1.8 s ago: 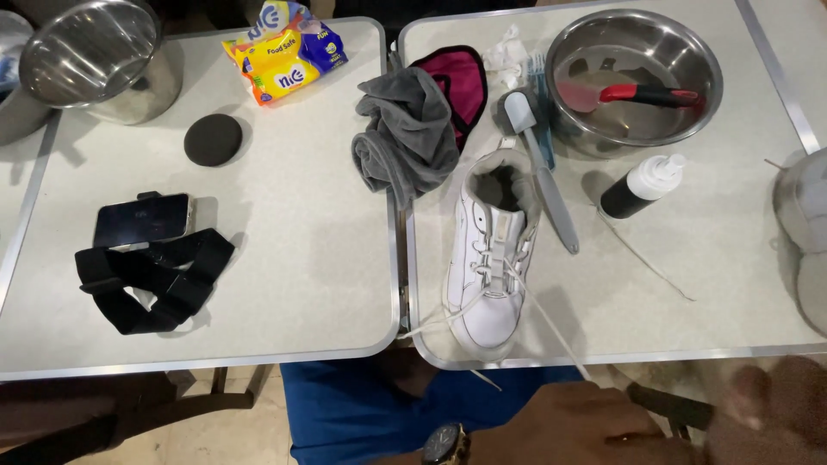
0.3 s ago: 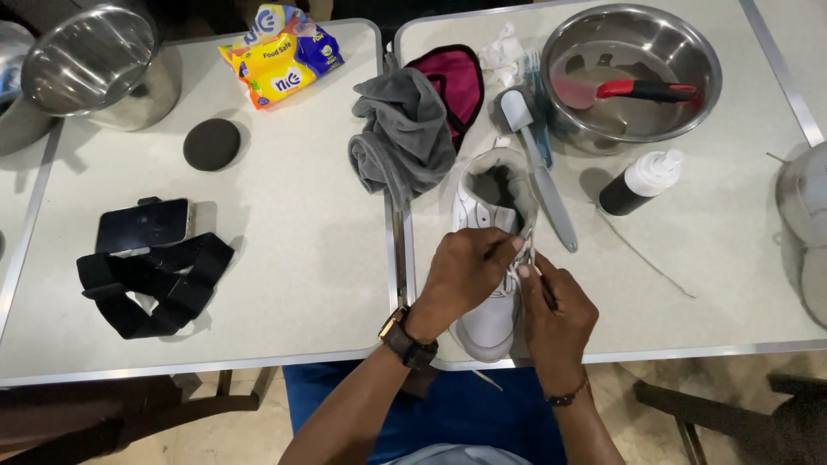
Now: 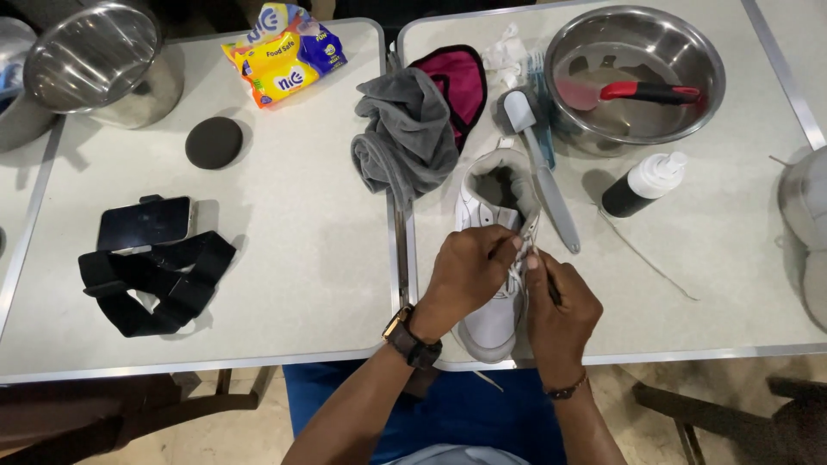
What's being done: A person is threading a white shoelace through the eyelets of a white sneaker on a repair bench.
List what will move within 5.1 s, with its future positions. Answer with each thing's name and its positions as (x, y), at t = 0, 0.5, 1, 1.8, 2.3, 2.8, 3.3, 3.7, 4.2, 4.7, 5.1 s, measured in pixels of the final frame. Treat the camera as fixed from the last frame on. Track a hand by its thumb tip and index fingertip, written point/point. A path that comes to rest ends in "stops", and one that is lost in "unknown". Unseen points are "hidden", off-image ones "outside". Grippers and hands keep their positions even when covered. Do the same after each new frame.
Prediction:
left hand: (514, 238)/(519, 243) (513, 241)/(513, 249) (515, 240)/(513, 253) (518, 252)/(518, 247) (528, 229)/(500, 255) (517, 225)/(486, 252) (508, 227)/(508, 248) (510, 229)/(510, 246) (515, 253)/(538, 227) (510, 239)/(523, 240) (518, 232)/(524, 234)
right hand: (534, 255)/(533, 244) (527, 279)/(531, 266) (524, 276)/(527, 267) (523, 275)/(523, 264) (527, 272)/(524, 267) (519, 267)/(518, 277) (524, 260)/(525, 254) (521, 260)/(526, 253) (519, 260)/(529, 262) (518, 258)/(525, 262) (517, 250)/(528, 233)

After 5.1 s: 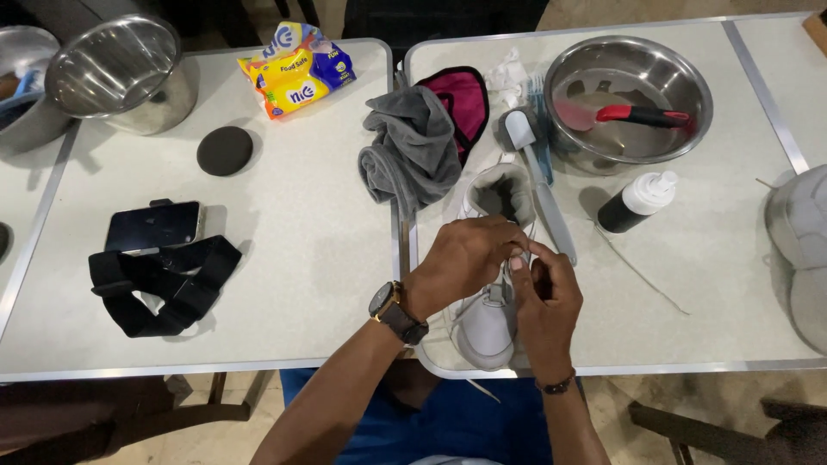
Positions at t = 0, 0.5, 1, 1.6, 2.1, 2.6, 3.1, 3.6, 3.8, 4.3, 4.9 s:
white shoelace: (512, 264) (516, 248) (539, 258) (592, 237) (600, 237) (592, 216) (597, 250) (516, 306) (502, 289) stops
left hand: (518, 242)/(524, 244) (531, 211)/(537, 206) (560, 231)/(580, 199) (508, 247)/(527, 213) (505, 231)/(520, 210) (509, 233)/(541, 214) (524, 217)/(549, 210) (489, 231)/(492, 228) (488, 240)/(497, 232) (493, 251)/(502, 226) (500, 250)/(505, 228)
right hand: (517, 259)/(527, 243) (515, 259)/(522, 247) (549, 242)/(542, 250) (815, 160)/(804, 186) outside/(811, 177) (784, 169)/(782, 180) (790, 197)/(771, 216) (594, 258)/(587, 238) (544, 270)/(541, 255) (538, 272)/(541, 261) (537, 273)/(538, 269)

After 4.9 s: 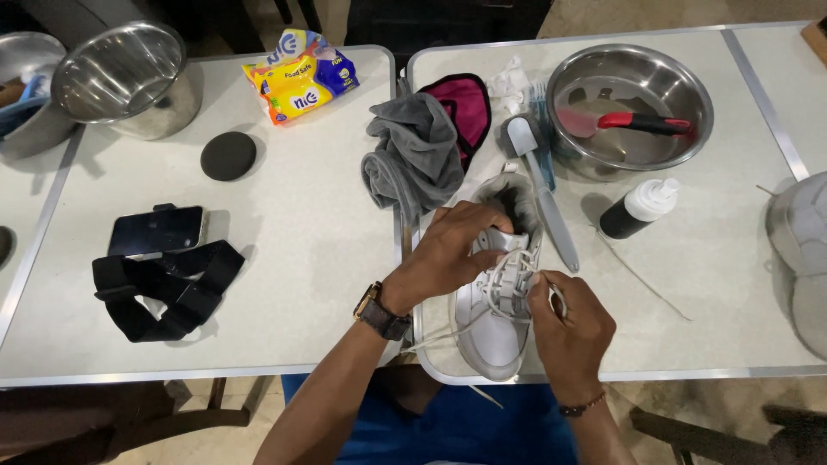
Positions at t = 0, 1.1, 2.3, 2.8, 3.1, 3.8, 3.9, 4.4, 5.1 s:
white sneaker: (498, 276) (498, 276) (497, 278) (499, 287) (495, 288) (491, 286) (491, 285) (488, 285) (488, 302)
white shoelace: (505, 289) (502, 287) (495, 284) (503, 288) (501, 288) (493, 276) (488, 272) (412, 248) (495, 322)
left hand: (503, 256)/(508, 235) (511, 250)/(519, 226) (502, 252)/(508, 233) (506, 262)/(509, 252) (503, 265)/(505, 260) (452, 240)/(461, 239) (415, 224)/(421, 220) (182, 218)/(190, 207) (490, 334)/(505, 324)
right hand: (539, 280)/(541, 276) (520, 265)/(517, 251) (522, 260)/(518, 251) (520, 265)/(517, 258) (515, 267)/(511, 259) (507, 272)/(505, 257) (510, 273)/(505, 258) (526, 269)/(521, 249) (513, 329)/(481, 325)

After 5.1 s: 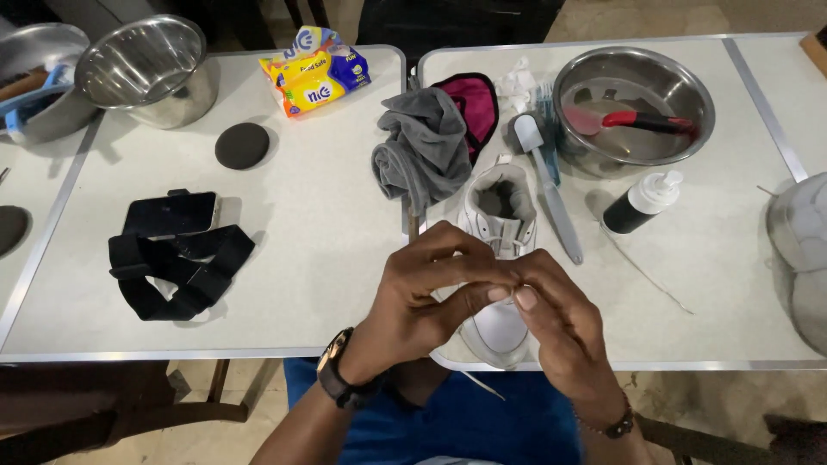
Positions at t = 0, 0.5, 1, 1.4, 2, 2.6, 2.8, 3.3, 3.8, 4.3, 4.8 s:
white shoelace: (507, 282) (544, 315) (554, 287) (502, 279) (489, 277) (497, 281) (498, 282) (497, 281) (504, 286) (507, 288) (499, 292)
left hand: (503, 287)/(517, 278) (494, 235)/(507, 209) (472, 229)/(487, 222) (470, 227)/(484, 219) (466, 233)/(462, 213) (484, 255)/(467, 227) (482, 255)/(468, 228) (469, 253)/(470, 223) (475, 258)/(471, 227) (479, 260)/(476, 232) (470, 254)/(473, 227)
right hand: (523, 291)/(491, 291) (684, 317)/(655, 319) (702, 293)/(685, 303) (508, 242)/(503, 229) (494, 236)/(486, 226) (487, 234)/(478, 227) (486, 239)/(477, 234) (484, 238)/(475, 237) (483, 226)/(476, 228) (485, 227)/(478, 232) (485, 238)/(475, 236)

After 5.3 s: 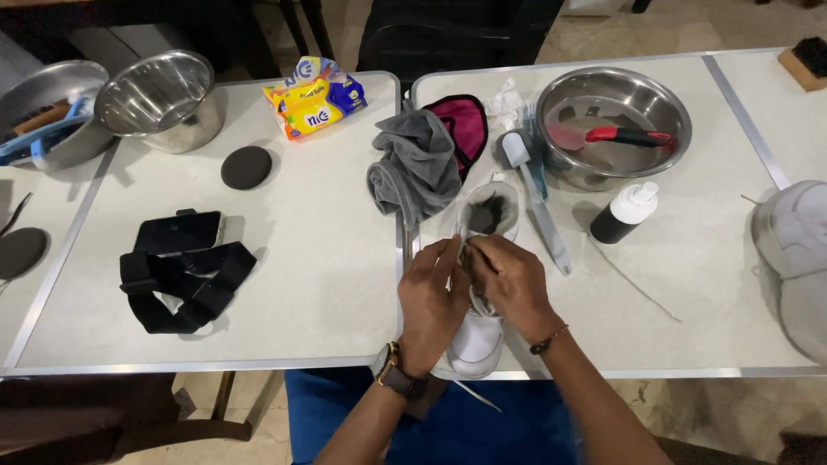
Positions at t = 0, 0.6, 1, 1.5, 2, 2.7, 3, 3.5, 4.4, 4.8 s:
left hand: (453, 262)/(459, 237) (448, 252)/(455, 233) (449, 238)/(454, 232) (447, 238)/(451, 236) (442, 235)/(450, 239) (441, 235)/(447, 236) (429, 232)/(437, 236) (450, 238)/(452, 238) stops
right hand: (470, 249)/(465, 240) (461, 250)/(458, 241) (469, 246)/(462, 238) (472, 244)/(467, 240) (465, 247)/(463, 241) (463, 253)/(466, 244) (458, 256)/(470, 252) (460, 230)/(467, 243) stops

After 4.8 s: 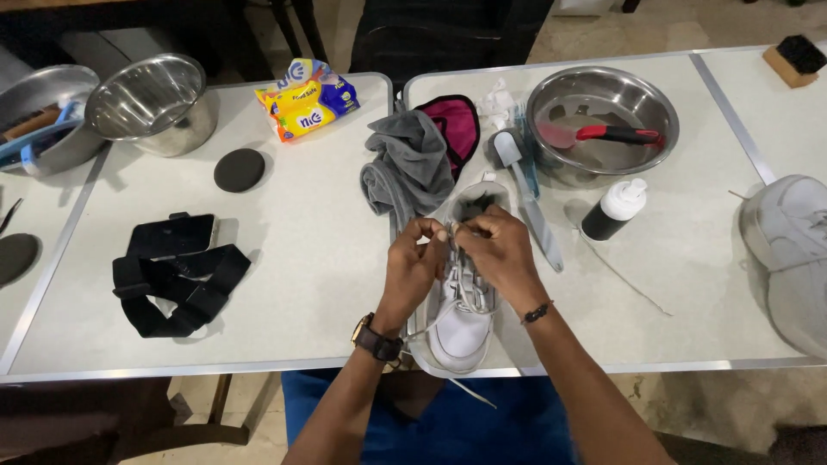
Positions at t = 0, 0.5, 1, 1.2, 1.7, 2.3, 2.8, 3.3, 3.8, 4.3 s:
left hand: (441, 236)/(447, 237) (440, 239)/(444, 236) (440, 233)/(446, 242) (442, 231)/(448, 242) (432, 237)/(436, 237) (444, 237)/(444, 230) (424, 238)/(430, 238) (433, 236)/(439, 239) (430, 234)/(437, 238) (442, 239)/(440, 233)
right hand: (457, 226)/(457, 241) (466, 247)/(459, 240) (459, 240)/(455, 237) (462, 241)/(458, 236) (458, 247)/(456, 240) (460, 232)/(457, 233) (451, 243)/(450, 236) stops

